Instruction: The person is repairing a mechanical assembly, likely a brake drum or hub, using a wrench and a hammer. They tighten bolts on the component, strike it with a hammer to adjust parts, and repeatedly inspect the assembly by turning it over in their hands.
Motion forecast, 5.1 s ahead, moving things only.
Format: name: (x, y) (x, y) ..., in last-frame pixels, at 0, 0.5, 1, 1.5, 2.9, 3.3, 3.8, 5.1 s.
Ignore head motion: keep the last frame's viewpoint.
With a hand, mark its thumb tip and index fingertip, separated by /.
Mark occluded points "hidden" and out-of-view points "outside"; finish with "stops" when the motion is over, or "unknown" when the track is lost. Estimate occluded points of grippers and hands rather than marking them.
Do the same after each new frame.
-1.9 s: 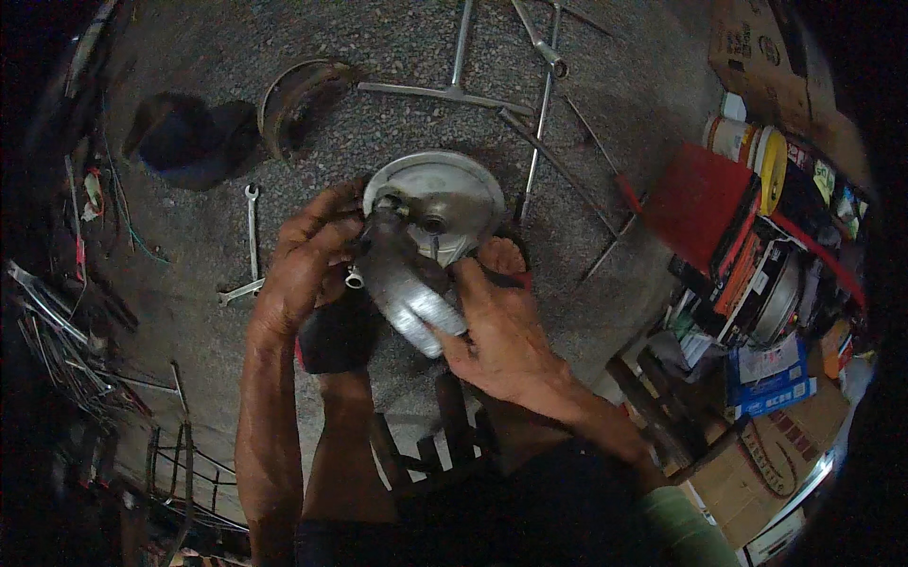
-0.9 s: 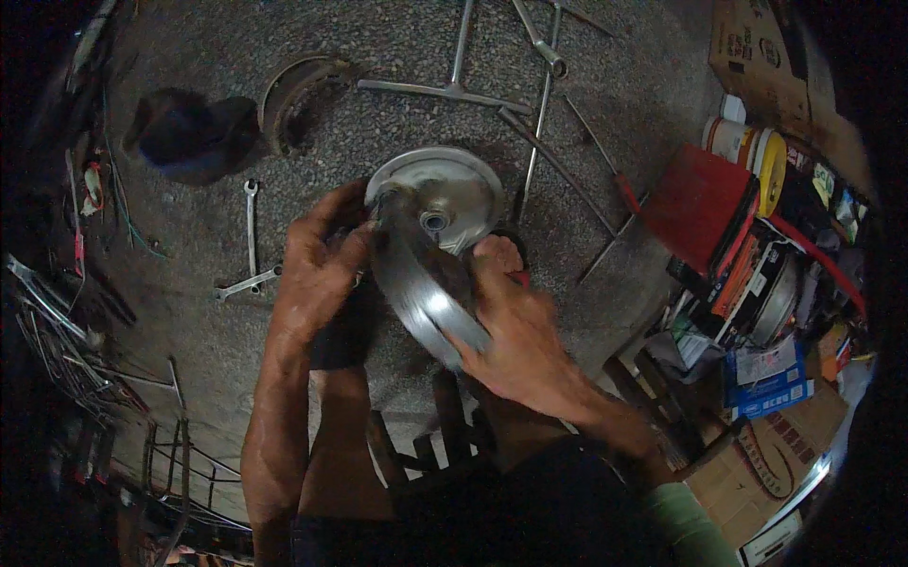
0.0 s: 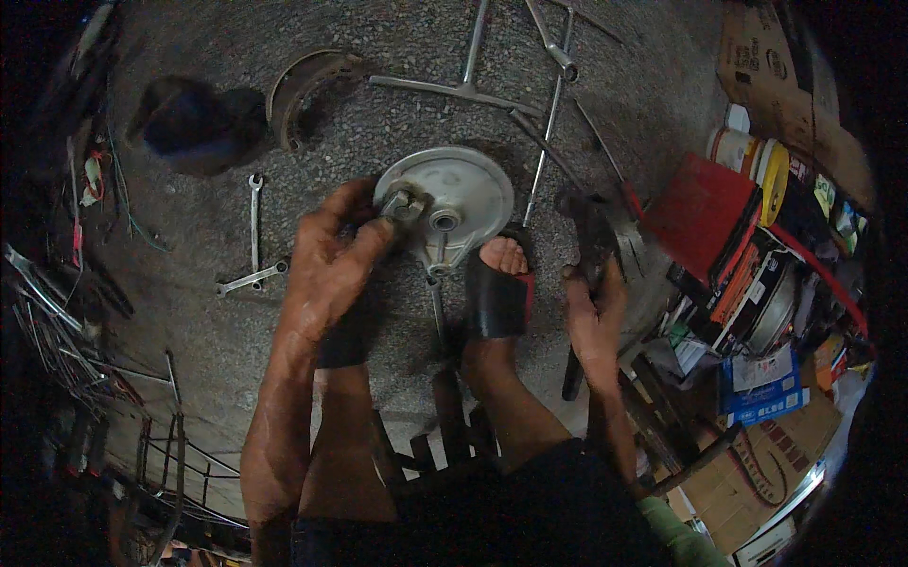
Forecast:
claw hammer: (592, 255) (568, 268) (569, 286) (569, 286) (609, 237) (468, 165) (471, 213) (566, 228)
round metal brake plate with lever arm: (444, 207) (446, 206) (445, 215) (442, 290) (463, 310) (466, 308) (462, 329) (409, 229)
left hand: (388, 225)/(376, 189) (411, 225)/(393, 178) (407, 241)/(387, 192) (406, 325)/(382, 258) (408, 361)/(399, 305) (410, 361)/(402, 306) (399, 372)/(402, 328) (364, 264)/(332, 223)
right hand: (567, 275)/(574, 258) (560, 278)/(578, 264) (531, 214)/(550, 192) (448, 331)/(469, 264) (601, 218)/(591, 219) (475, 231)/(472, 204) (501, 262)/(486, 246) (527, 232)/(524, 226)

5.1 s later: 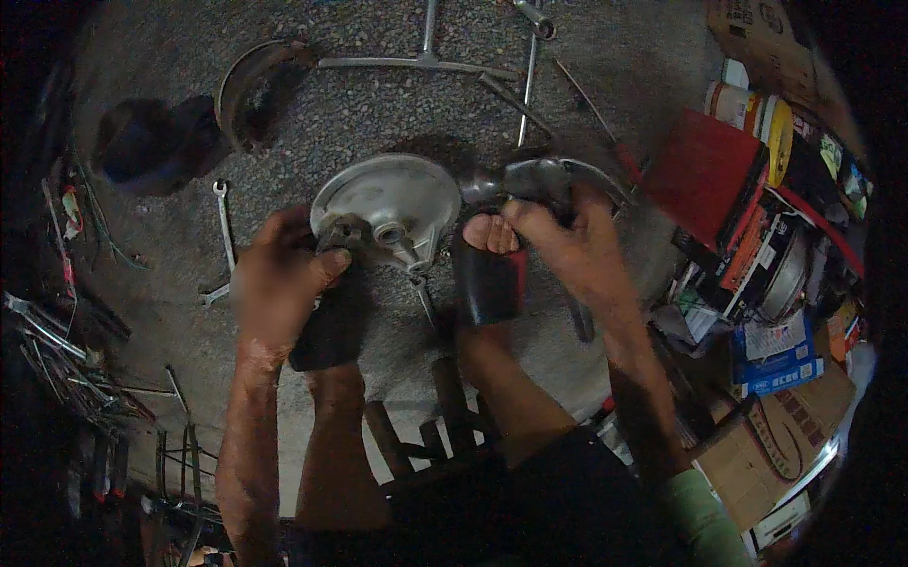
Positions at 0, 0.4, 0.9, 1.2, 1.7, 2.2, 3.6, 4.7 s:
claw hammer: (553, 201) (408, 207) (385, 210) (424, 228) (371, 365) (409, 325) (369, 349) (400, 348)
left hand: (340, 258)/(305, 218) (345, 253)/(311, 208) (332, 252)/(318, 204) (336, 247)/(325, 201) (339, 248)/(324, 200) (335, 246)/(319, 198) (325, 251)/(311, 201) (327, 252)/(311, 201)
right hand: (510, 208)/(510, 200) (356, 247)/(388, 182) (344, 235)/(372, 176) (385, 238)/(401, 190) (382, 357)/(385, 286) (415, 316)/(422, 257) (379, 349)/(373, 295) (406, 352)/(398, 292)

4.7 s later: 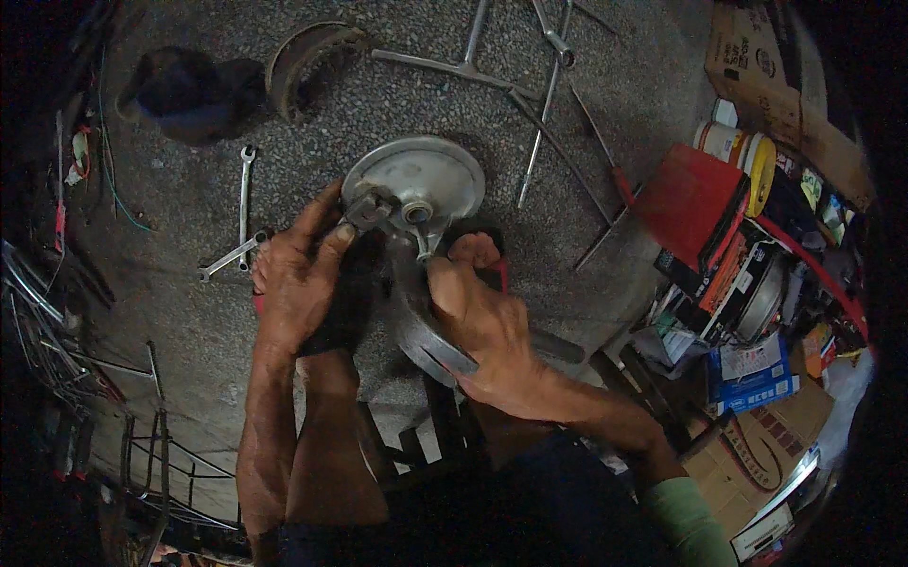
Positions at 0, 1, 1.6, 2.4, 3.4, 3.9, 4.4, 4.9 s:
claw hammer: (433, 315) (547, 222) (486, 115) (483, 161) (457, 166) (446, 164) (511, 153) (450, 156)
round metal brake plate with lever arm: (414, 197) (413, 196) (419, 182) (417, 182) (413, 181) (414, 180) (426, 179) (414, 180)
left hand: (346, 233)/(334, 184) (358, 224)/(339, 178) (371, 185)/(348, 159) (364, 186)/(344, 152) (366, 181)/(353, 146) (370, 186)/(368, 144) (370, 186)/(359, 144) (370, 189)/(357, 145)
right hand: (419, 333)/(421, 271) (491, 242)/(493, 202) (439, 134)/(460, 115) (431, 184)/(441, 157) (414, 188)/(419, 158) (413, 201)/(419, 176) (445, 174)/(456, 156) (410, 190)/(424, 154)

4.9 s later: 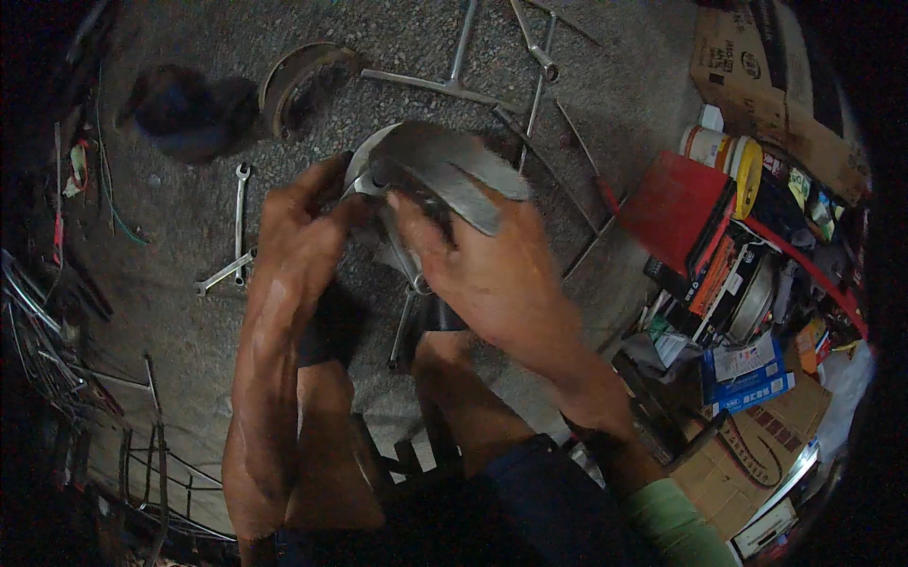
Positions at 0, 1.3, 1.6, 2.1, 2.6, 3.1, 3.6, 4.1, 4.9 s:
claw hammer: (440, 176) (451, 191) (491, 172) (452, 167) (533, 153) (493, 154) (497, 150) (583, 222) (544, 252)
left hand: (363, 206)/(350, 163) (363, 199)/(350, 160) (363, 199)/(349, 163) (351, 202)/(337, 178) (356, 197)/(339, 175) (359, 194)/(347, 168) (354, 199)/(338, 175) (378, 191)/(352, 164) (347, 159)/(335, 162)
right hand: (401, 208)/(415, 174) (411, 213)/(424, 188) (433, 202)/(438, 173) (400, 197)/(413, 170) (442, 193)/(459, 166) (422, 186)/(437, 160) (436, 180)/(442, 161) (539, 203)/(540, 198) (549, 231)/(559, 237)

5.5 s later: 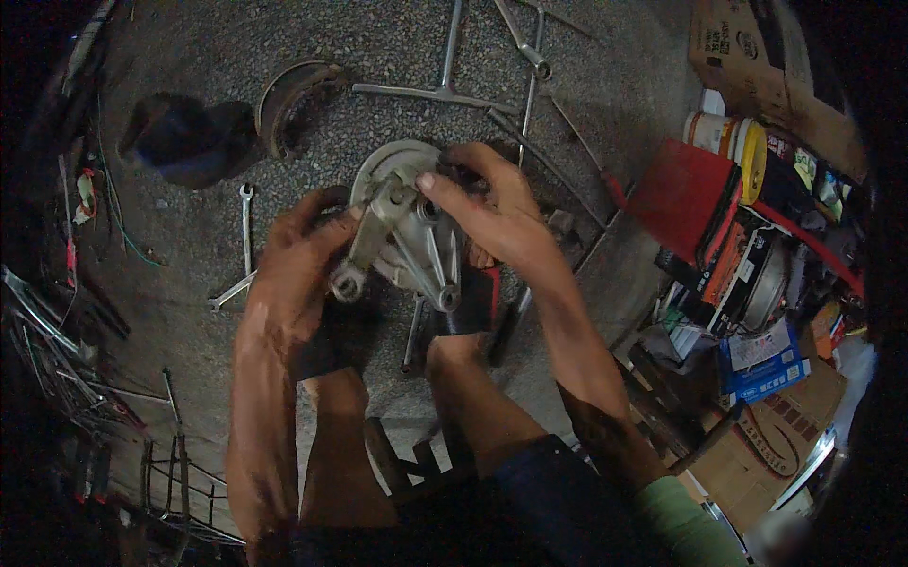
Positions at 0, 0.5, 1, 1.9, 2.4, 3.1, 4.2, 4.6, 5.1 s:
round metal brake plate with lever arm: (407, 213) (386, 215) (387, 217) (399, 239) (427, 240) (430, 241) (424, 242) (374, 240) (378, 247)
left hand: (360, 206)/(360, 197) (378, 241)/(339, 198) (372, 245)/(333, 199) (341, 248)/(343, 244) (384, 244)/(386, 241) (389, 260)/(399, 251) (410, 286)/(402, 263) (342, 290)/(326, 247) (331, 296)/(339, 274)
right hand: (422, 182)/(448, 157) (411, 184)/(422, 167) (406, 267)/(427, 205) (426, 285)/(434, 245) (464, 285)/(451, 259) (465, 278)/(462, 249) (455, 275)/(455, 253) (400, 302)/(410, 253) (410, 318)/(413, 267)

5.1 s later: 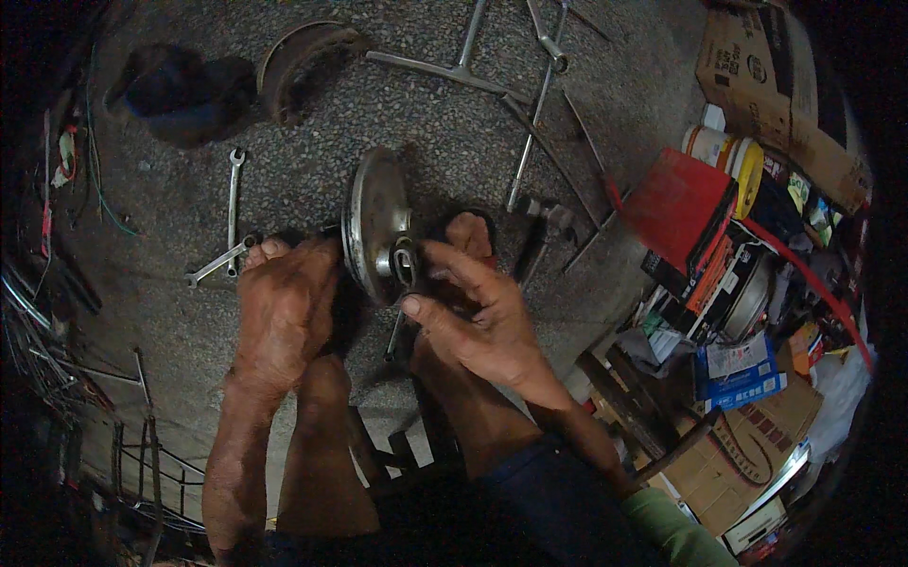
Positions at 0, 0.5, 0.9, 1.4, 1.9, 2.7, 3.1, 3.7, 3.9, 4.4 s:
round metal brake plate with lever arm: (379, 227) (381, 227) (377, 234) (369, 241) (450, 257) (345, 208) (361, 206) (363, 207) (364, 214) (363, 214)
left hand: (322, 276)/(333, 253) (323, 271)/(320, 242) (335, 288)/(318, 239) (385, 311)/(334, 256) (446, 345)/(404, 268) (296, 248)/(305, 235) (306, 245)/(319, 224) (305, 252)/(296, 239) (306, 248)/(308, 240) (310, 246)/(300, 231)
right hand: (409, 305)/(414, 250) (398, 308)/(410, 258) (391, 319)/(398, 276) (387, 333)/(393, 304) (434, 348)/(429, 314) (324, 266)/(325, 266) (340, 254)/(344, 244) (355, 224)/(357, 210) (530, 212)/(526, 218) (533, 245)/(549, 227)

